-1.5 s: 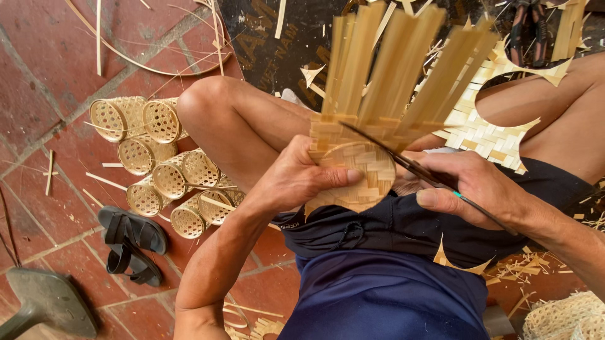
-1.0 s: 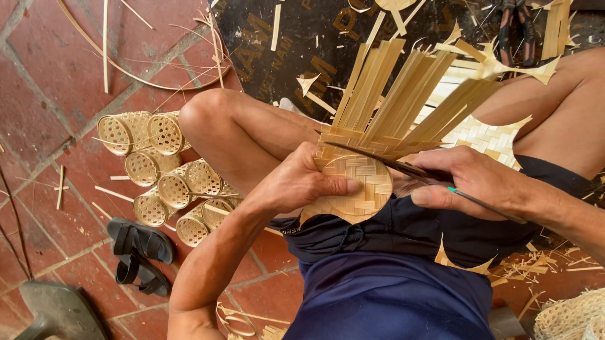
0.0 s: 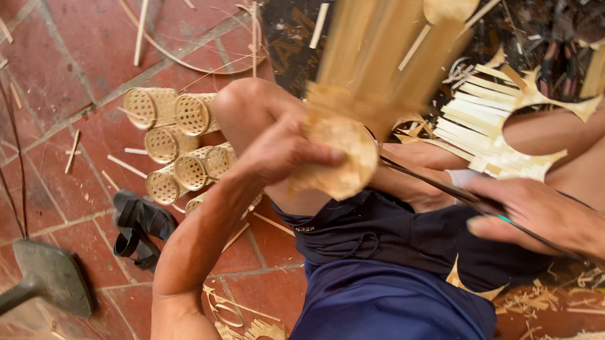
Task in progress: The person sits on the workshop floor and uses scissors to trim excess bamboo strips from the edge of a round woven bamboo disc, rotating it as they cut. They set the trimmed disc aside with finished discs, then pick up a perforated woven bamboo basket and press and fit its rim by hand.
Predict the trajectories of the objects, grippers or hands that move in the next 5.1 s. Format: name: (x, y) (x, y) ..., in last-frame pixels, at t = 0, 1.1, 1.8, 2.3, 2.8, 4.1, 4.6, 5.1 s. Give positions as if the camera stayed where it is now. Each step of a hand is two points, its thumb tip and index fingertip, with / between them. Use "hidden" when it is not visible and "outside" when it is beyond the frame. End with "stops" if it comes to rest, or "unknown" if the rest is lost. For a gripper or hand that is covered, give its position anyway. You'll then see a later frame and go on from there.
large metal scissors: (465, 195) (569, 115) (430, 176) (428, 146) (432, 147) (446, 169) (452, 174) (457, 175)
round woven bamboo template disc: (340, 156) (443, 90) (352, 59) (387, 107) (387, 112) (391, 143) (394, 152) (396, 161)
woven bamboo sheet for a new disc: (364, 99) (481, 55) (398, 40) (431, 88) (433, 97) (395, 101) (400, 110) (410, 119)
left hand: (343, 160)/(347, 148) (395, 147)/(419, 111) (346, 73)/(341, 56) (382, 118)/(386, 104) (384, 124)/(389, 110) (386, 151)/(396, 130) (392, 158)/(403, 141) (392, 168)/(405, 149)
right hand: (475, 231)/(465, 200) (458, 111)/(479, 98) (407, 198)/(398, 167) (443, 190)/(394, 155) (434, 187)/(392, 160) (451, 206)/(430, 189) (449, 206)/(431, 181) (461, 212)/(441, 184)

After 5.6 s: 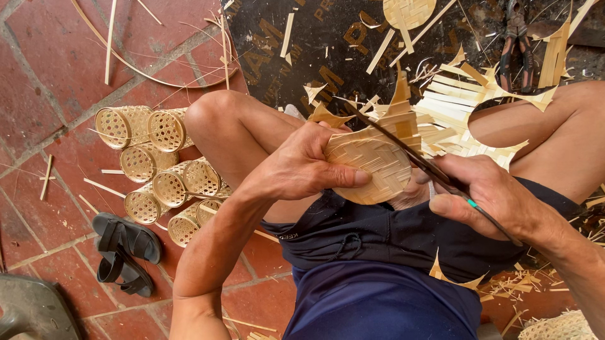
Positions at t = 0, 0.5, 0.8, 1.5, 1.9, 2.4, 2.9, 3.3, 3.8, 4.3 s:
large metal scissors: (430, 170) (441, 174) (440, 178) (459, 177) (434, 95) (518, 90) (458, 118) (406, 170) (410, 138) (418, 147)
round woven bamboo template disc: (370, 170) (367, 176) (365, 181) (327, 132) (359, 120) (406, 80) (357, 105) (307, 91) (360, 120) (367, 134)
woven bamboo sheet for a new disc: (389, 132) (393, 148) (389, 154) (340, 95) (373, 84) (436, 56) (386, 84) (337, 71) (375, 106) (375, 124)
left hand: (367, 180)/(371, 162) (364, 188)/(333, 180) (360, 191)/(325, 184) (327, 143)/(331, 132) (358, 129)/(360, 122) (332, 108)/(328, 83) (358, 103)/(365, 94) (307, 90)/(305, 73) (368, 120)/(372, 100) (374, 136)/(379, 111)
right hand: (436, 206)/(426, 175) (441, 209)/(447, 178) (441, 210)/(441, 179) (464, 208)/(458, 175) (402, 146)/(411, 121) (413, 109)/(424, 93) (370, 130)/(380, 117) (397, 195)/(382, 175) (398, 176)/(391, 163) (407, 186)/(405, 170)

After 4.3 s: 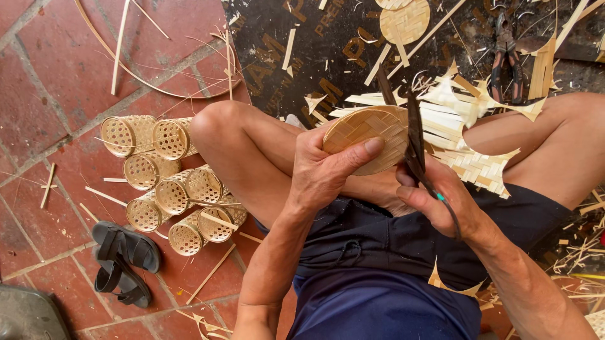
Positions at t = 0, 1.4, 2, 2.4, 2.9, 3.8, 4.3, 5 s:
large metal scissors: (416, 156) (440, 174) (446, 194) (449, 203) (455, 187) (524, 44) (562, 119) (599, 193)
round woven bamboo template disc: (366, 142) (374, 174) (376, 198) (372, 207) (379, 203) (435, 63) hidden hidden
woven bamboo sheet for a new disc: (373, 132) (376, 169) (375, 193) (371, 203) (379, 198) (383, 58) hidden hidden
large woven bamboo offcut with round cutouts: (458, 132) (458, 132) (458, 132) (458, 132) (458, 132) (458, 132) (458, 132) (433, 141)
woven bamboo offcut with a round hole: hidden (361, 93) (361, 93) (361, 93) (361, 93) (361, 93) (350, 102) (412, 125)
left hand: (373, 144)/(377, 120) (382, 181)/(391, 162) (381, 215)/(388, 189) (380, 230)/(394, 199) (378, 206)/(388, 181) (384, 35)/(381, 52) (343, 97)/(327, 57) (412, 123)/(437, 93)
right hand: (405, 193)/(404, 178) (444, 202)/(433, 172) (472, 212)/(471, 178) (490, 216)/(489, 193) (492, 194)/(499, 179) (458, 79)/(464, 74) unknown

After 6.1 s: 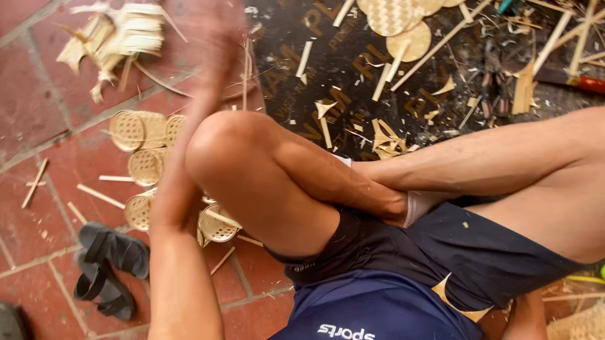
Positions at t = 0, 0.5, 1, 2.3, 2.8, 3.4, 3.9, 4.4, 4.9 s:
large metal scissors: hidden hidden hidden (540, 208) (528, 209) (504, 211) (489, 212) (514, 219) hidden
long thin bamboo strip: (440, 45) (440, 45) (440, 45) (391, 39) hidden hidden hidden hidden hidden
left hand: (284, 92)/(291, 49) (307, 95)/(309, 64) (408, 130)/(426, 88) (350, 92)/(350, 90) outside outside outside outside (196, 135)/(196, 131)
right hand: (515, 224)/(522, 232) (519, 223)/(523, 233) (519, 226)/(523, 237) (509, 210)/(534, 243) (502, 215)/(523, 236) (480, 223)/(498, 242) (467, 226)/(486, 242) (585, 177)/(577, 193) (464, 130)/(462, 142)

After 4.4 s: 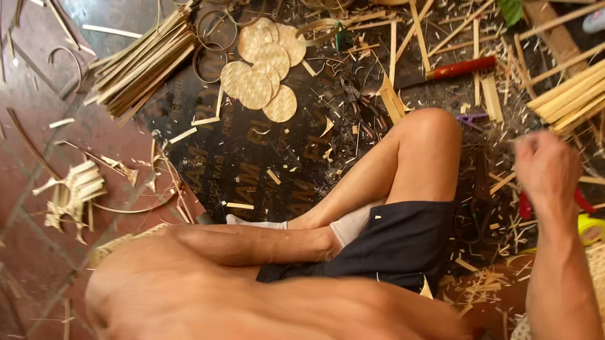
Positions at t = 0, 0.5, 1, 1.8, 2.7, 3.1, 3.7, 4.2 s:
short flat bamboo strip: (196, 309) (196, 309) (196, 309) (196, 309) (218, 283) hidden hidden hidden
left hand: outside (155, 244)/(155, 239) (184, 271)/(183, 266) (230, 305)/(228, 303) (259, 255)/(257, 266) (218, 310)/(220, 308) (265, 157)/(263, 158) (209, 79)/(216, 62)
right hand: (524, 131)/(526, 148) (393, 132)/(398, 142) (334, 194)/(342, 198) (327, 195)/(333, 195) (331, 194)/(333, 191) (403, 120)/(404, 112) (325, 120)/(323, 111) (320, 123)/(322, 114)

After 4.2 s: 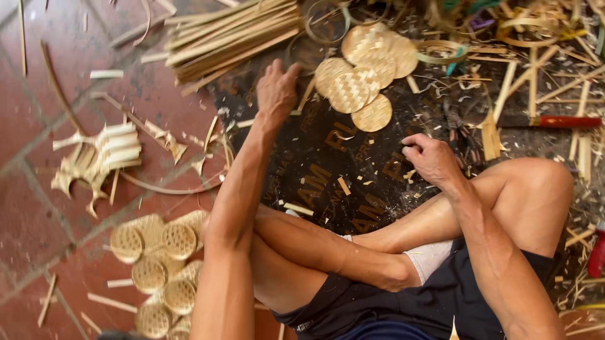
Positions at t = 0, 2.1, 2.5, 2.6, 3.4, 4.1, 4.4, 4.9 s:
large metal scissors: hidden (542, 250) (542, 250) (542, 250) (523, 256) (534, 269) (546, 279) (540, 279)
perforated woven bamboo band: hidden outside outside outside (457, 157) (474, 185) (475, 191) (475, 192)
bamboo rim ring: (307, 52) (288, 102) stops
right hand: (396, 141)/(396, 132) outside outside outside (496, 269)/(507, 249) (507, 290)/(529, 256) (520, 302)/(535, 266) (513, 293)/(518, 279)

